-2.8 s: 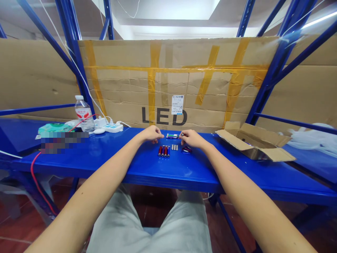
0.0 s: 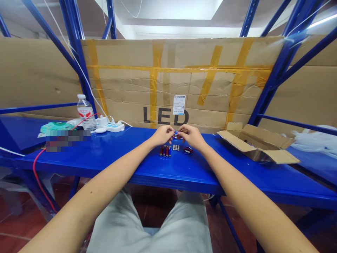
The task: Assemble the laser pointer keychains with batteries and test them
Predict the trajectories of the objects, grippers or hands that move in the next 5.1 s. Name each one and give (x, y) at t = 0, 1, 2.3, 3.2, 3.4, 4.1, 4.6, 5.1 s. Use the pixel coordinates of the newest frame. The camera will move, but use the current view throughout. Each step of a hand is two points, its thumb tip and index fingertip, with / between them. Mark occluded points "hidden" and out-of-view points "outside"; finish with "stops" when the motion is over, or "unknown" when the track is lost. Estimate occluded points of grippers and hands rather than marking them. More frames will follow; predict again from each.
blue laser pointer body: (172, 138) (172, 138) (172, 138) (172, 138) (172, 138) (174, 137) (178, 132) (177, 134)
red carabiner clip: (178, 136) (192, 138) (190, 146) (191, 146) (191, 147) (191, 147) (191, 147) hidden
silver end cap with chain: (173, 134) (163, 133) (161, 144) stops
silver end cap with chain: hidden (178, 138) (178, 138) (178, 138) (178, 138) (179, 137) (182, 132) (181, 135)
left hand: (174, 132)/(174, 134) (162, 133)/(165, 134) (161, 144)/(161, 144) (161, 145)/(162, 146) (162, 142)/(162, 143) (175, 140)/(175, 141) (180, 133)/(182, 133) (180, 137)/(180, 136)
right hand: (177, 133)/(178, 133) (194, 140)/(191, 140) (192, 145)/(189, 146) (192, 143)/(189, 143) (193, 143)/(189, 142) (187, 140)/(180, 138) (181, 135)/(178, 134) (181, 139)/(181, 139)

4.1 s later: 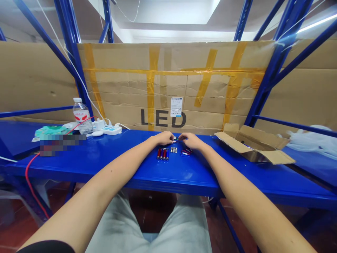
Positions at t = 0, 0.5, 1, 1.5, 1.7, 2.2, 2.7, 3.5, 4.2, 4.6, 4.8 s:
left hand: (173, 143)/(173, 143) (177, 136)/(179, 135) (177, 140)/(177, 139) (171, 144)/(173, 145) (168, 143)/(170, 144) (172, 143)/(170, 144) (174, 143)/(171, 143) (174, 146)/(170, 145) (168, 139)/(167, 140) (156, 146)/(156, 144) (156, 145)/(155, 143)
right hand: (185, 142)/(178, 140) (178, 137)/(176, 136) (179, 141)/(178, 141) (181, 144)/(178, 143) (181, 143)/(178, 143) (177, 142)/(176, 141) (178, 143)/(176, 142) (178, 144)/(177, 143) (179, 142)/(177, 141) stops

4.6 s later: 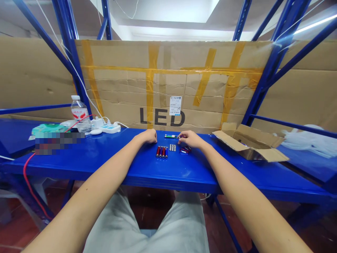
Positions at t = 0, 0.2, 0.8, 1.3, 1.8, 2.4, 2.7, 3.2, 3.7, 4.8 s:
silver end cap with chain: (179, 136) (179, 137) (179, 137) (179, 137) (179, 137) (177, 135) (175, 135) stops
left hand: (155, 144)/(155, 142) (155, 143)/(155, 141) (152, 142)/(152, 139) (153, 146)/(154, 144) (156, 149)/(154, 145) (164, 135)/(163, 134) (174, 139)/(176, 138) (176, 136)/(176, 136) (173, 134)/(172, 135) (175, 135)/(175, 136)
right hand: (180, 140)/(178, 139) (180, 140)/(178, 140) (181, 141)/(178, 140) (181, 141)/(178, 140) (182, 141)/(178, 140) (177, 138)/(176, 139) (173, 139)/(174, 140) (172, 137)/(175, 135) (175, 137)/(172, 131) (175, 136)/(172, 134)

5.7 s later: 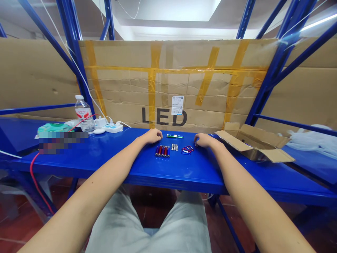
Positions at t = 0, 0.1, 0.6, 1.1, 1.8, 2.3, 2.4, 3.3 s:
blue carabiner clip: (196, 141) (196, 141) (192, 144) (193, 145) (193, 146) (193, 146) (193, 146) (192, 149)
silver end cap with chain: (160, 136) (161, 136) (159, 135) (159, 136) (159, 144) stops
left hand: (159, 138)/(162, 139) (159, 139)/(162, 139) (159, 139)/(161, 138) (157, 140)/(161, 139) (156, 144)/(160, 143) (157, 145)/(160, 143) (158, 142)/(161, 141) (175, 137)/(177, 137)
right hand: (198, 145)/(194, 143) (198, 145)/(193, 144) (195, 145)/(192, 146) (195, 144)/(193, 144) (194, 143)/(191, 145) (193, 143)/(191, 145) (193, 143)/(191, 145) (184, 134)/(180, 135)

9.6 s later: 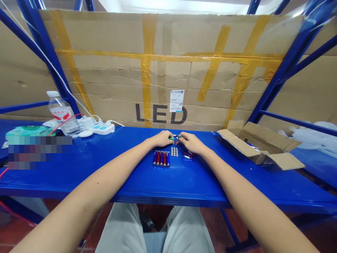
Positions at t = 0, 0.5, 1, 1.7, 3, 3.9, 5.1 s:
green laser pointer body: (171, 138) (172, 140) (172, 140) hidden (147, 154) (145, 153) (152, 158)
left hand: (174, 142)/(172, 143) (173, 145)/(172, 146) (173, 146)/(172, 147) (153, 145)/(152, 145) (151, 152)/(151, 149) (148, 151)/(148, 149) (153, 155)/(153, 149)

